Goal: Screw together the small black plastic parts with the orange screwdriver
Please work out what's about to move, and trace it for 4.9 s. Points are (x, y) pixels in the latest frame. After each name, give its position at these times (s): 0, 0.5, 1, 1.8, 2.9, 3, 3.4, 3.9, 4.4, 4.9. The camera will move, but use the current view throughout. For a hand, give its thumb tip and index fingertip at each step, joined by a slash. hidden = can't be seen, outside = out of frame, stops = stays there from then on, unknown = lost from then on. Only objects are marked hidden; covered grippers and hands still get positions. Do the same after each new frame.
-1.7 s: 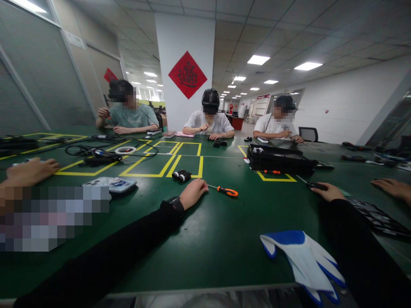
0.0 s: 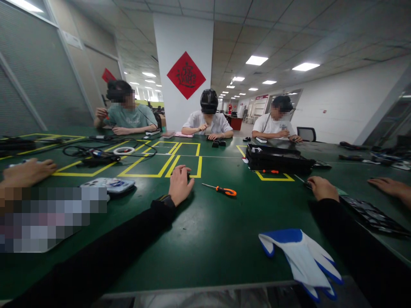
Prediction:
small black plastic part with white ring: (184, 174) (184, 174) (184, 174) (184, 174) (187, 178) (188, 179) (193, 181) (196, 181) (195, 178) (196, 177)
left hand: (192, 178)/(191, 171) (193, 178)/(191, 172) (192, 179)/(192, 172) (176, 170)/(175, 168) (190, 181)/(189, 176) (191, 181)/(190, 177) (197, 184)/(195, 180) (200, 184)/(196, 181) (200, 182)/(197, 179) (202, 181)/(199, 179)

